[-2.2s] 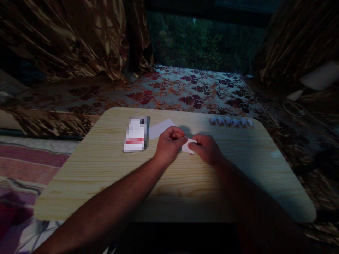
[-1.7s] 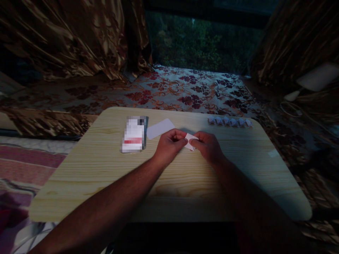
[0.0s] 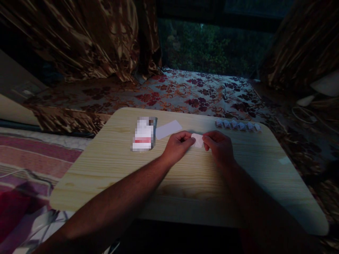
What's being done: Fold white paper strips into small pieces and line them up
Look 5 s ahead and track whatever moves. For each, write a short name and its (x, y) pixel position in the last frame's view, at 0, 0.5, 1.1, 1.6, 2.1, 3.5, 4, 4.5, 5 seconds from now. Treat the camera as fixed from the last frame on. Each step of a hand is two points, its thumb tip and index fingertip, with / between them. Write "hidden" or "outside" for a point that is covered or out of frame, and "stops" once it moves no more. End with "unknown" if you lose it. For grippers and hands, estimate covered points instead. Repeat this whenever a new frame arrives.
small folded white paper: (198, 141) (193, 137) (195, 139) (196, 138) (192, 136) stops
left hand: (196, 140)/(195, 141) (197, 140)/(193, 138) (198, 144)/(194, 140) (196, 141)/(194, 136) (195, 142)/(192, 135) (198, 144)/(194, 133) (198, 143)/(194, 134) (197, 142)/(192, 136) (196, 141)/(192, 145)
right hand: (203, 137)/(203, 138) (199, 140)/(201, 137) (200, 139)/(202, 136) (201, 140)/(202, 138) stops

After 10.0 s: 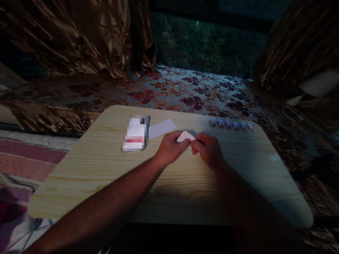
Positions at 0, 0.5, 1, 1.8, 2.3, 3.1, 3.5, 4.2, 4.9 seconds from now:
small folded white paper: (186, 136) (186, 137) (186, 137) (186, 138) (187, 139) (187, 141) (187, 142) (187, 145) (187, 147)
right hand: (192, 143)/(193, 146) (193, 142)/(193, 146) (193, 141)/(194, 145) (192, 143)/(193, 146) (193, 144)/(194, 147) (192, 145)/(194, 147) (194, 141)/(194, 138) (193, 144)/(192, 141) (194, 146)/(193, 143)

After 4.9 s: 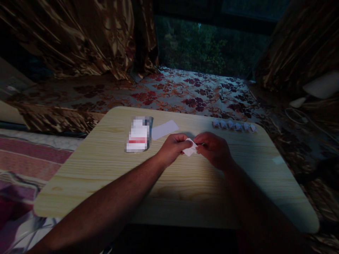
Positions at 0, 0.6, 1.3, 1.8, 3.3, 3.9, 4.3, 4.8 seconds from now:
small folded white paper: (190, 148) (191, 151) (191, 157) (191, 164) (193, 164) (194, 163) (195, 163) (195, 161)
left hand: (192, 144)/(191, 146) (194, 147)/(192, 150) (193, 154)/(193, 155) (192, 161)/(195, 161) (193, 161)/(195, 162) (195, 160)/(194, 161) (197, 159)/(196, 161) (198, 158)/(197, 159)
right hand: (197, 147)/(196, 145) (198, 149)/(198, 150) (199, 154)/(199, 154) (198, 158)/(197, 159) (198, 156)/(198, 158) (199, 156)/(199, 157) (200, 155)/(199, 153) (201, 154)/(200, 152)

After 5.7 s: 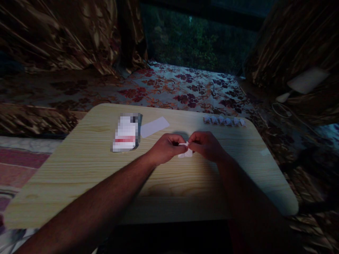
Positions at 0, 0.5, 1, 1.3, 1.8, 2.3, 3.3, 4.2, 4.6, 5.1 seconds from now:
small folded white paper: (186, 150) (186, 151) (184, 148) (183, 148) (183, 145) (182, 146) (182, 145) (182, 140) stops
left hand: (188, 149)/(185, 150) (189, 149)/(185, 150) (187, 148)/(184, 149) (185, 149)/(182, 150) (187, 148)/(184, 148) (184, 148)/(183, 149) (183, 145)/(183, 148) (186, 145)/(184, 144) (183, 143)/(182, 136) (185, 144)/(182, 137)
right hand: (189, 147)/(188, 147) (189, 146)/(190, 147) (188, 144)/(188, 147) (188, 146)/(187, 147) (189, 144)/(188, 145) (188, 146)/(187, 146) (188, 145)/(187, 147) (189, 141)/(190, 144) (188, 140)/(189, 140) (188, 141)/(191, 144)

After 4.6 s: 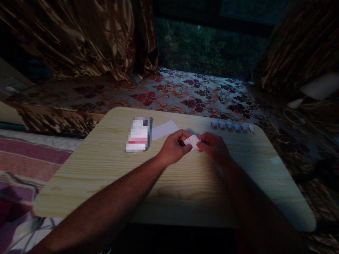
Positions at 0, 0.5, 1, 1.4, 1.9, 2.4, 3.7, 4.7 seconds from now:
small folded white paper: (192, 142) (194, 143) (194, 147) (191, 145) (190, 146) (190, 141) (189, 157) (188, 161)
left hand: (192, 147)/(191, 140) (194, 147)/(191, 141) (194, 150)/(192, 145) (191, 143)/(187, 137) (192, 142)/(192, 138) (194, 145)/(192, 138) (191, 155)/(193, 146) (190, 159)/(194, 147)
right hand: (198, 144)/(198, 144) (197, 145)/(200, 148) (196, 144)/(197, 139) (196, 145)/(197, 145) (195, 145)/(197, 141) (196, 144)/(195, 140) (196, 153)/(194, 154) (195, 155)/(193, 156)

